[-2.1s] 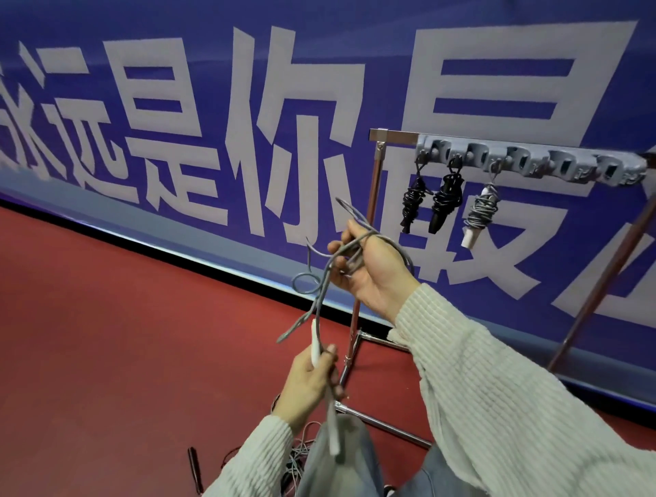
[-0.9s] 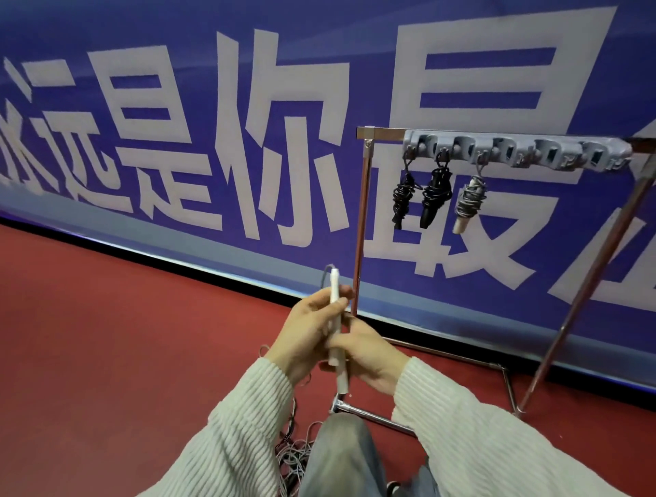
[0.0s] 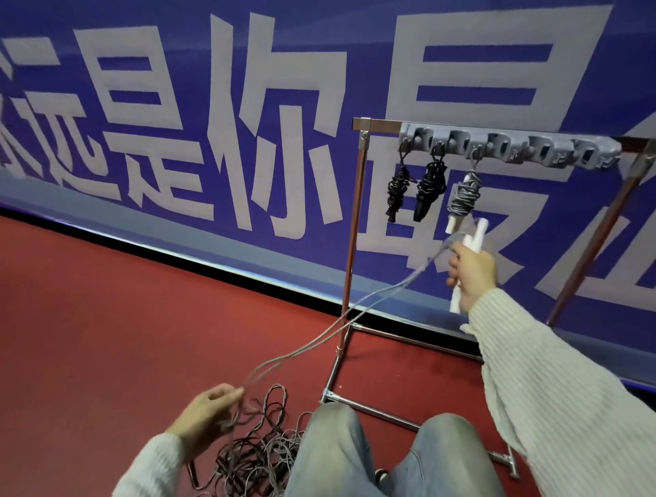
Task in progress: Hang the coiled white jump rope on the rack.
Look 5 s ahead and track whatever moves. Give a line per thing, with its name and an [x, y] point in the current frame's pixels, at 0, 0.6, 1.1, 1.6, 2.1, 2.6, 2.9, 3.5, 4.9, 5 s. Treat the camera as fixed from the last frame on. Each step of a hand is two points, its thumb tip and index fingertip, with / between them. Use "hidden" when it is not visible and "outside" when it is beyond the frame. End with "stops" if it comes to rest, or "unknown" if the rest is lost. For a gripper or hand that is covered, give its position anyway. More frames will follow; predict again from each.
white-handled jump rope with gray cord: [466, 264] [414, 288] [354, 316] [323, 303] [401, 304] [419, 301] [371, 261] [425, 337] [406, 342] [375, 305]
left hand: [239, 397]/[234, 408] [316, 305]/[324, 314] [364, 289]/[370, 300] [351, 271]/[358, 279] [395, 326]/[401, 264] [418, 318]/[418, 319] [366, 256]/[387, 275] [417, 354]/[417, 335] [399, 358]/[396, 362] [376, 314]/[365, 316]
right hand: [453, 247]/[456, 247] [393, 286]/[387, 281] [387, 314]/[387, 298] [375, 306]/[384, 319] [391, 282]/[390, 295] [437, 264]/[432, 276] [433, 299]/[421, 293] [422, 302]/[433, 315] [406, 347]/[401, 369] [403, 363]/[389, 382]

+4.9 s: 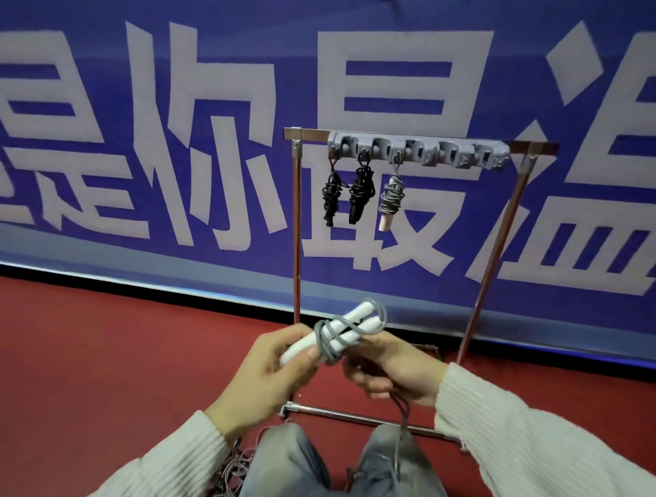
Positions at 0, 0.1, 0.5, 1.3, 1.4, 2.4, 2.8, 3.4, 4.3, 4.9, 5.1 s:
white-handled jump rope with gray cord: [332, 336] [304, 305] [346, 377] [350, 406] [334, 385] [308, 262] [317, 266] [204, 220] [336, 244] [331, 341] [362, 357]
left hand: [323, 352]/[324, 357] [301, 314]/[295, 317] [332, 383]/[338, 370] [339, 400]/[345, 391] [323, 380]/[327, 374] [299, 267]/[317, 263] [312, 266]/[331, 261] [190, 217]/[211, 221] [326, 241]/[339, 250] [323, 346]/[321, 328] [351, 356]/[359, 345]
right hand: [335, 342]/[331, 363] [335, 358]/[324, 378] [346, 354]/[340, 347] [353, 358]/[343, 358] [359, 357]/[350, 353] [364, 332]/[381, 307] [316, 332]/[326, 317] [372, 342]/[386, 366] [312, 308]/[316, 286] [338, 321]/[338, 329] [347, 307]/[347, 312]

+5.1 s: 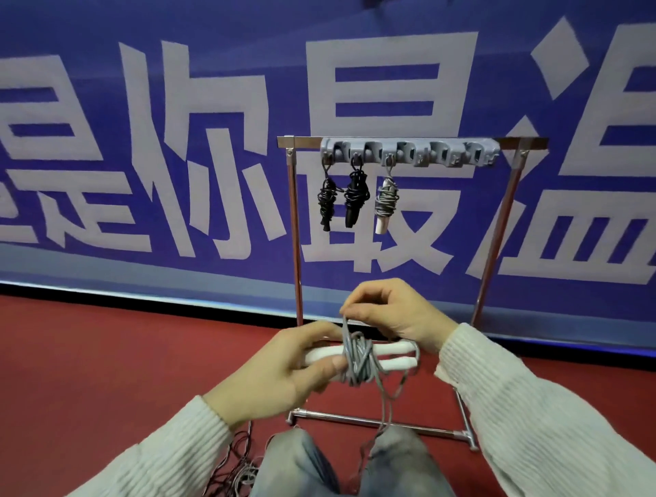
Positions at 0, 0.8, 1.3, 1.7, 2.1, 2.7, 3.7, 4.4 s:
white-handled jump rope with gray cord: [359, 359] [359, 403] [331, 378] [309, 309] [307, 365] [216, 293] [323, 404] [339, 402]
left hand: [347, 358]/[355, 347] [344, 382]/[337, 380] [328, 373]/[318, 369] [289, 302]/[303, 313] [303, 349]/[291, 355] [218, 299]/[219, 303] [312, 385]/[318, 389] [327, 382]/[334, 381]
right hand: [343, 311]/[343, 315] [347, 348]/[362, 323] [340, 376]/[336, 367] [336, 362]/[326, 368] [374, 361]/[365, 356] [359, 331]/[353, 335] [339, 340]/[333, 343] [347, 387]/[350, 388]

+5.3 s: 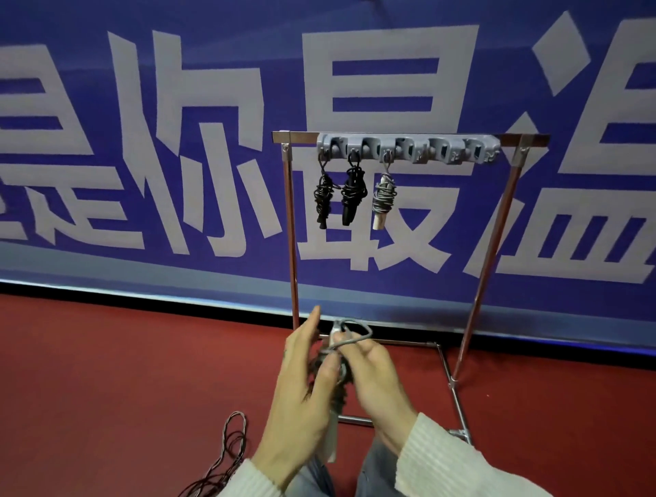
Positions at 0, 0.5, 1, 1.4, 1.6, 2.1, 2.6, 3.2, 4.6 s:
white-handled jump rope with gray cord: [334, 384] [313, 375] [314, 373] [322, 386] [328, 363] [338, 318] [372, 250] [403, 222] [411, 219]
left hand: [334, 352]/[325, 309] [311, 342]/[312, 316] [324, 354]/[324, 319] [331, 342]/[334, 327] [342, 312]/[348, 303] [371, 261]/[375, 261] [408, 186]/[408, 193] [424, 154]/[428, 165] [395, 187]/[400, 186]
right hand: [332, 336]/[322, 349] [327, 341]/[311, 340] [328, 342]/[317, 334] [337, 345]/[339, 326] [347, 312]/[340, 297] [373, 259]/[372, 262] [418, 181]/[414, 181] [431, 155]/[434, 155] [403, 195]/[397, 194]

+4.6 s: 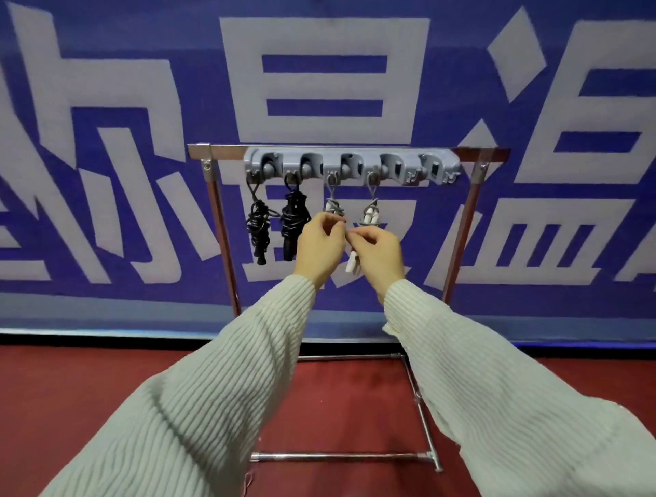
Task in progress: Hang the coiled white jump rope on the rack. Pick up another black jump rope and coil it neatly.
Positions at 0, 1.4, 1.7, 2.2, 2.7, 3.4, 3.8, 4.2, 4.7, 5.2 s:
black-handled jump rope with gray cord: hidden outside outside outside outside outside outside outside outside [129, 386]
left hand: [340, 224]/[346, 223] outside outside outside outside outside outside outside outside outside
right hand: [351, 232]/[344, 232] outside outside outside outside outside outside [56, 441]/[68, 464] outside [128, 391]/[140, 418]

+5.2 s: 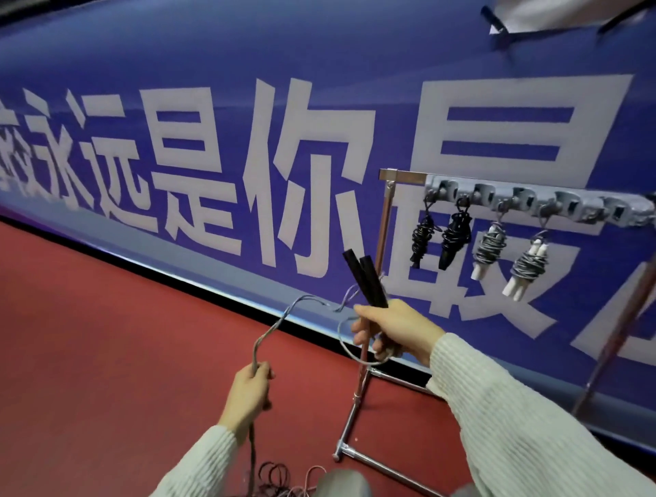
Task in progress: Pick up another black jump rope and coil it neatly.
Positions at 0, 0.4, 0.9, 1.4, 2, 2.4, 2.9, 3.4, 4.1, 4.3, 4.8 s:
black-handled jump rope with gray cord: [369, 297] [384, 274] [367, 325] [365, 352] [399, 368] [413, 365] [399, 354] [408, 309] [467, 389] [451, 396] [420, 344]
left hand: [265, 367]/[272, 377] [275, 399]/[275, 407] [358, 335]/[366, 284] [362, 363]/[353, 371] [400, 371]/[401, 372] [418, 381]/[405, 365] [387, 324]/[402, 362] [391, 280]/[408, 300] [462, 398]/[454, 376] [440, 409]/[439, 371] [415, 342]/[399, 327]
right hand: [355, 306]/[354, 329] [372, 284]/[377, 305] [357, 338]/[367, 335] [361, 358]/[358, 344] [396, 314]/[399, 331] [412, 307]/[429, 328] [432, 346]/[423, 339] [440, 382]/[424, 374] [458, 357]/[457, 362] [492, 352]/[481, 347] [436, 390]/[427, 395]

